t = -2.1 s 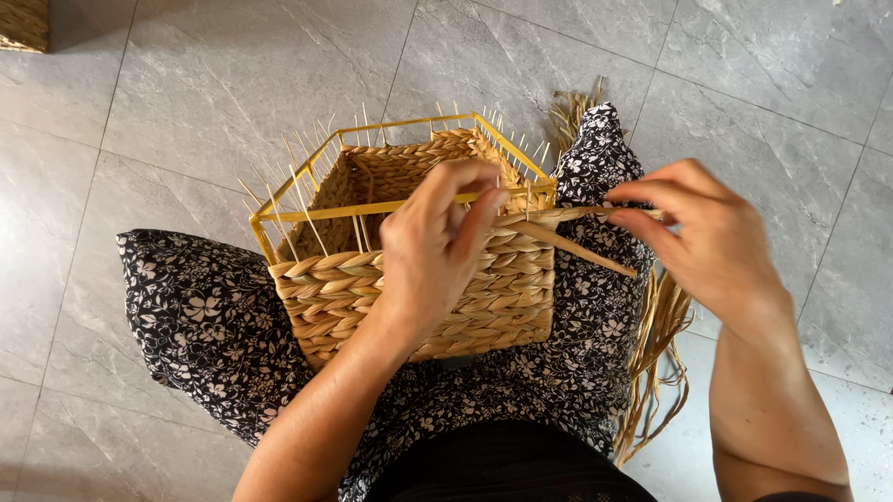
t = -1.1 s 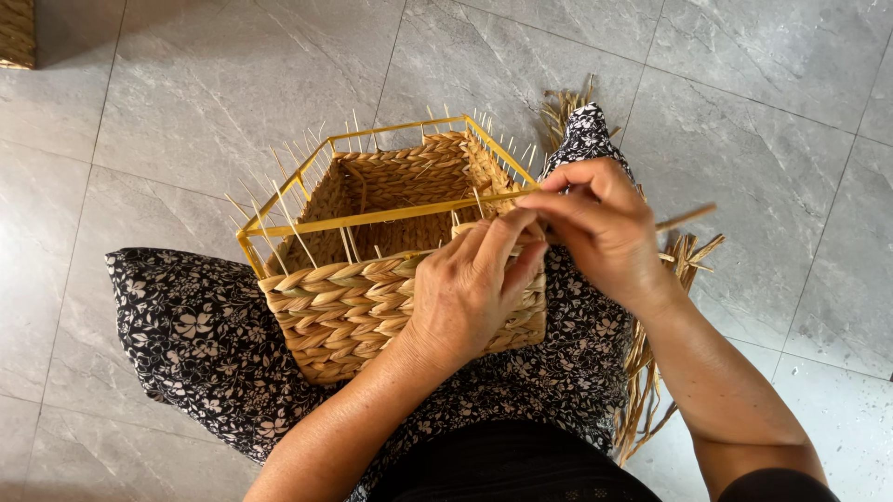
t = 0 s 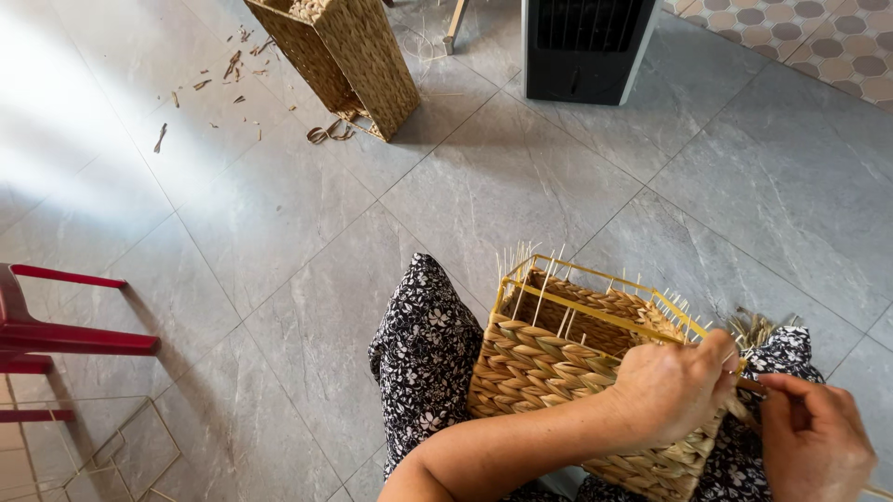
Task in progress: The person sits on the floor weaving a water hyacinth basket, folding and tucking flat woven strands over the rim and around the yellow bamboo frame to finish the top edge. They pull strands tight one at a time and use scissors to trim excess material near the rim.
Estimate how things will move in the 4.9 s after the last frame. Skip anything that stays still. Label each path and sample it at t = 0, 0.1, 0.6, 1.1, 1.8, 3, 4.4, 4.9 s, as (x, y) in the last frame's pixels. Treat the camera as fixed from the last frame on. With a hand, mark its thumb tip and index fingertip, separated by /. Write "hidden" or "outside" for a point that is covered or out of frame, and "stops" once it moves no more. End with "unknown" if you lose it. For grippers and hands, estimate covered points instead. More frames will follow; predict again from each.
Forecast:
woven basket with yellow frame: (593, 376) (594, 376) (596, 352) (594, 352) (601, 359) (572, 349) stops
long water hyacinth strand: hidden hidden hidden hidden outside (825, 489) outside outside
left hand: (730, 378)/(720, 358) (735, 377)/(729, 355) (709, 349)/(721, 315) (738, 373)/(758, 354) (745, 378)/(764, 355) outside/(859, 475) (754, 497)/(729, 465) (726, 408)/(728, 400)
right hand: (779, 395)/(776, 384) (794, 398)/(789, 388) (805, 424)/(815, 415) outside outside outside (750, 456)/(754, 443) outside

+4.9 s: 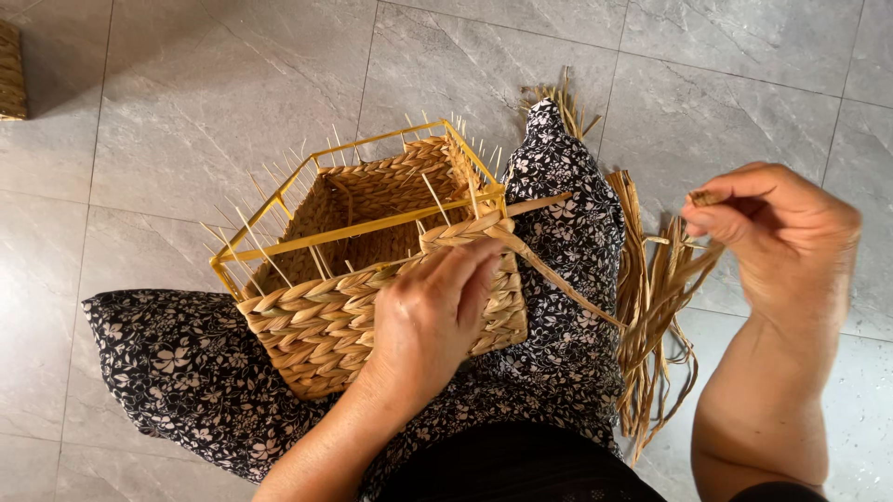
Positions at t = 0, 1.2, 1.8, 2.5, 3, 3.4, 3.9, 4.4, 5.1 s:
woven basket with yellow frame: (370, 265) (371, 257) (374, 258) (363, 272) (463, 252) (460, 252) (436, 241) (434, 235) (430, 233)
long water hyacinth strand: (661, 304) hidden (558, 213) (546, 227) (365, 412) (350, 327) (315, 334) (301, 317) (300, 313)
left hand: (495, 261)/(495, 248) (487, 202)/(491, 168) (500, 200)/(498, 171) (478, 205)/(457, 193) (241, 350)/(197, 337) (276, 258)/(280, 248) (261, 285)/(250, 276) (246, 266)/(246, 258) (260, 255)/(263, 246)
right hand: (688, 201)/(690, 199) (515, 203)/(509, 192) (551, 254)/(560, 244) (562, 206)/(558, 185) (640, 198)/(657, 178) (562, 231)/(574, 225) (528, 223)/(554, 193) (293, 268)/(274, 250) (303, 253)/(298, 240)

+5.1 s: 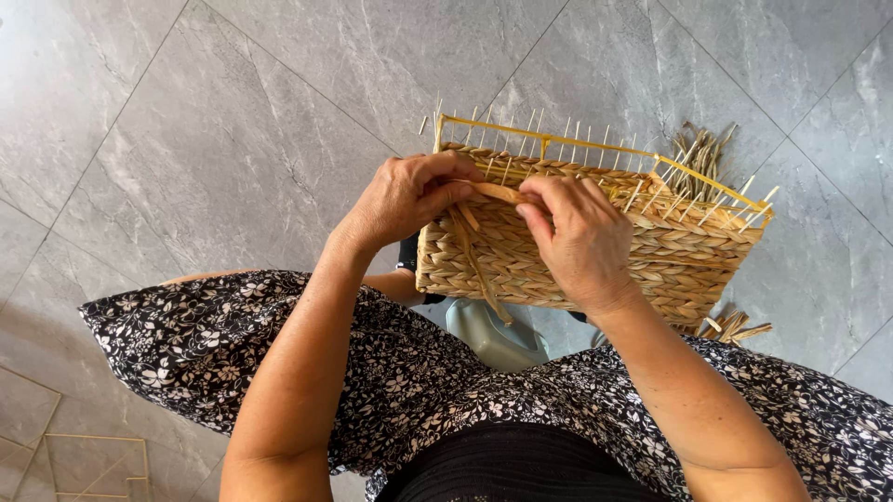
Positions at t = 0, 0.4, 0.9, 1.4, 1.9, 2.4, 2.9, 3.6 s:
long water hyacinth strand: (474, 265) (480, 270) (483, 191) (569, 164) (573, 177) (565, 205) (567, 182) (648, 206)
left hand: (466, 184)/(469, 175) (458, 168)/(466, 166) (460, 184)/(474, 177) (476, 177)/(467, 169) (472, 179)/(470, 168) (476, 175)/(473, 168) (483, 172)/(483, 169) (459, 172)/(476, 145)
right hand: (519, 209)/(528, 194) (492, 226)/(519, 197) (495, 198)/(493, 190) (584, 177)/(590, 169) (492, 190)/(501, 171) (489, 199)/(496, 187) (561, 201)/(581, 165) (533, 198)/(541, 194)

